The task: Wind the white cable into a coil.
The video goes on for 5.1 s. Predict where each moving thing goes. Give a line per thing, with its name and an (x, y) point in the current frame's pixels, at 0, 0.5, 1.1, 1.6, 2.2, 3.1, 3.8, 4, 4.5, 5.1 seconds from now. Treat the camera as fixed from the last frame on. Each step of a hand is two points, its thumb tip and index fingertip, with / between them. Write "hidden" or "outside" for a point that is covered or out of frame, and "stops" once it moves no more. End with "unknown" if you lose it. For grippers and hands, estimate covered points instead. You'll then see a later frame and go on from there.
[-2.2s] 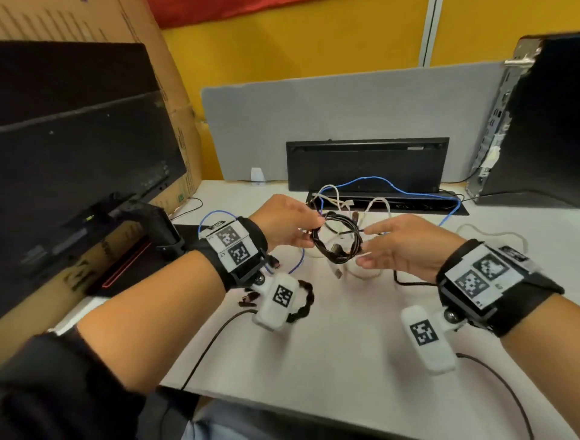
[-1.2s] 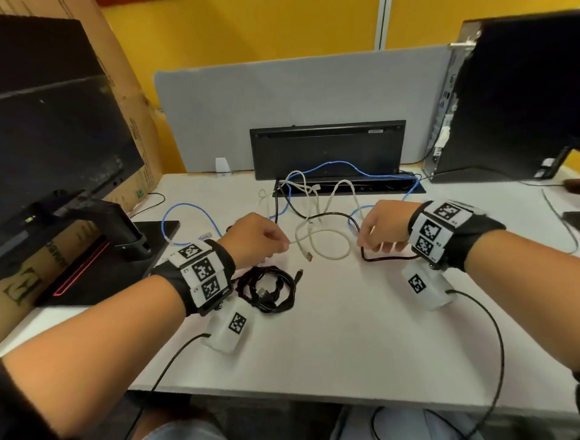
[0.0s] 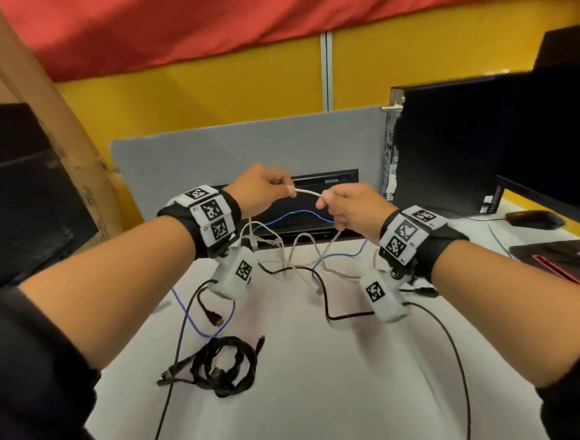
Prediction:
white USB cable: (308, 191) (290, 166) (287, 167) (302, 173) (309, 173) (304, 204) (270, 231) (294, 234) (309, 240) (286, 266)
left hand: (294, 187)/(293, 194) (225, 166)/(227, 176) (192, 170)/(193, 179) (192, 175)/(193, 185) (217, 182)/(216, 190) (284, 189)/(304, 196) (275, 204)/(277, 190) (300, 222)/(315, 217) (313, 229)/(335, 227) (288, 248)/(290, 232)
right hand: (324, 195)/(317, 210) (354, 159)/(356, 167) (384, 157)/(391, 172) (420, 163)/(424, 177) (409, 185)/(405, 187) (312, 211)/(308, 224) (305, 246)/(301, 269) (309, 216)/(312, 241) (325, 204)/(321, 221) (308, 288)/(306, 305)

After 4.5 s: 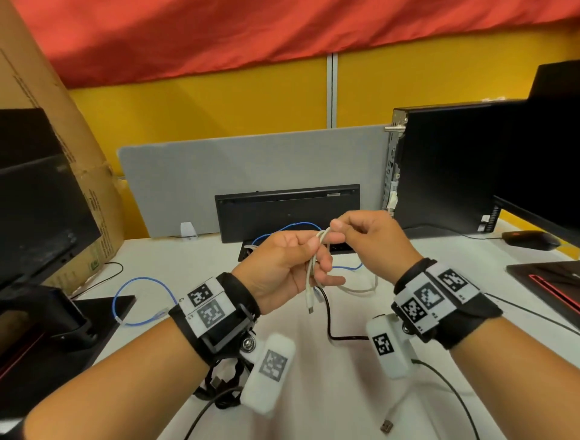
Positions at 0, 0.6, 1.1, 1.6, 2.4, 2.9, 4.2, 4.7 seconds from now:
white USB cable: (316, 254) (292, 278) (305, 315) (303, 304) (297, 304) (316, 304) (313, 301) (304, 311)
left hand: (320, 243)/(341, 242) (294, 261)/(296, 245) (305, 310)/(324, 302) (292, 289)/(312, 273) (301, 295)/(317, 278) (308, 301)/(334, 300) (294, 288)/(302, 310) (283, 280)/(293, 302)
right hand: (332, 219)/(328, 235) (312, 302)/(309, 319) (315, 282)/(312, 295) (325, 282)/(312, 278) (315, 304)/(322, 324) (338, 271)/(324, 271) (325, 303)/(308, 307) (306, 294)/(324, 315)

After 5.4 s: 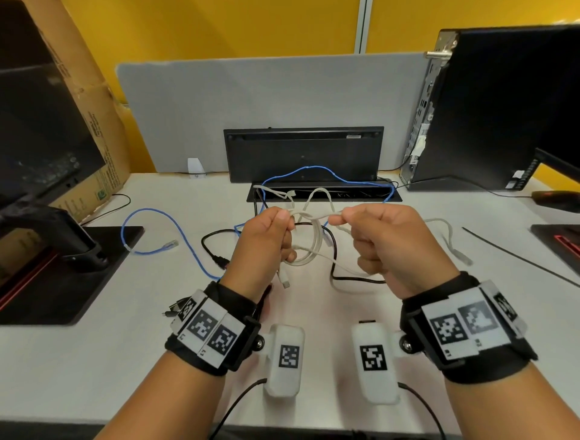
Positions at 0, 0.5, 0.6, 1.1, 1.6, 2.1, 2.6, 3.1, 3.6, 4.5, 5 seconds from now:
white USB cable: (305, 239) (300, 239) (299, 237) (306, 237) (308, 223) (318, 221) (316, 229) (311, 221) (322, 235) (324, 249) (327, 242)
left hand: (283, 212)/(294, 231) (277, 211)/(289, 231) (275, 209)/(288, 230) (278, 208)/(291, 225) (284, 202)/(293, 215) (290, 203)/(306, 219) (282, 207)/(302, 223) (278, 214)/(293, 231) (293, 238)/(311, 215) (307, 225)/(320, 228) (308, 226)/(317, 217)
right hand: (349, 214)/(332, 221) (343, 222)/(330, 224) (345, 216)/(332, 219) (351, 211)/(343, 209) (332, 220)/(315, 226) (337, 216)/(325, 235) (326, 245)/(324, 236) (354, 216)/(345, 216) (347, 220)/(345, 232) (349, 224)/(334, 217) (338, 233)/(334, 216)

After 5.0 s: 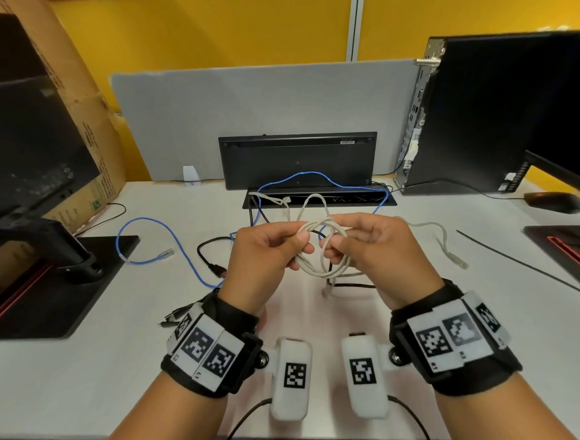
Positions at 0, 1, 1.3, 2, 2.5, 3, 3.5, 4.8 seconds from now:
white USB cable: (322, 249) (311, 235) (293, 223) (313, 218) (316, 225) (318, 230) (317, 242) (307, 228)
left hand: (302, 234)/(312, 224) (284, 226)/(289, 212) (269, 218)/(271, 209) (293, 227)/(301, 222) (304, 236)/(309, 238) (303, 242)/(307, 245) (312, 231)/(311, 179) (285, 223)/(292, 231)
right hand: (333, 240)/(328, 223) (340, 214)/(333, 228) (348, 216)/(337, 227) (344, 222)/(331, 227) (333, 225)/(330, 218) (321, 241)/(312, 222) (337, 248)/(322, 251) (342, 231)/(336, 234)

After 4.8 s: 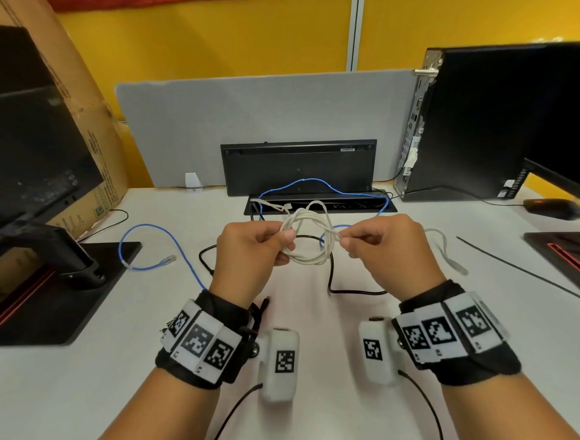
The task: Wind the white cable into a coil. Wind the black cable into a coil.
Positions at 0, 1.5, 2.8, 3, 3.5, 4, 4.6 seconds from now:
white USB cable: (309, 236) (297, 242) (252, 315) stops
thick black HDMI cable: (332, 269) (332, 269) (332, 269) (357, 297) (428, 219) (412, 115) (378, 108)
left hand: (287, 230)/(293, 238) (285, 230)/(282, 236) (317, 269)/(309, 266) (357, 272)/(348, 266) (385, 228)/(379, 246) (311, 135)/(306, 152) (279, 90)/(281, 110)
right hand: (343, 238)/(337, 241) (307, 259)/(308, 228) (369, 296)/(361, 275) (391, 301)/(385, 285) (386, 231)/(387, 234) (487, 107)/(484, 116) (460, 154)/(453, 161)

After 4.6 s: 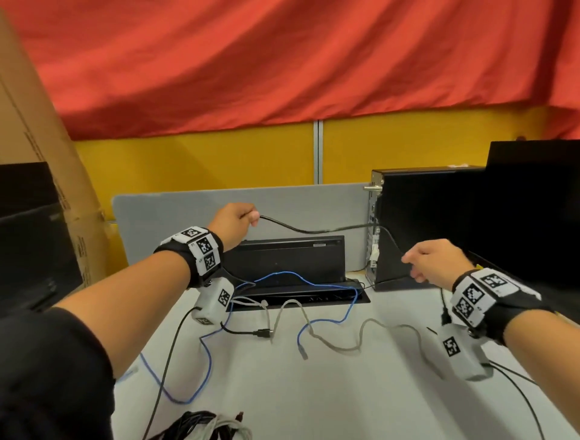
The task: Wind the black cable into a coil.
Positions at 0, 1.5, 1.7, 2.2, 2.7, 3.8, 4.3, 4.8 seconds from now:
thick black HDMI cable: (331, 230) (336, 209) (339, 213) (337, 217) (333, 224) (322, 250) (334, 237) (308, 274)
grey network cable: (337, 348) (264, 271) (273, 290) (283, 396) stops
left hand: (255, 209)/(256, 225) (255, 222)/(255, 233) (248, 224)/(249, 234) (244, 212)/(247, 224) (303, 217)/(305, 229) (268, 243)/(268, 260) (291, 224)/(306, 222) (312, 253)/(311, 223)
right hand: (407, 256)/(403, 263) (421, 195)/(415, 204) (434, 199)/(428, 206) (432, 222)/(424, 229) (335, 243)/(349, 204) (371, 246)/(392, 261) (368, 264)/(379, 284) (329, 294)/(362, 309)

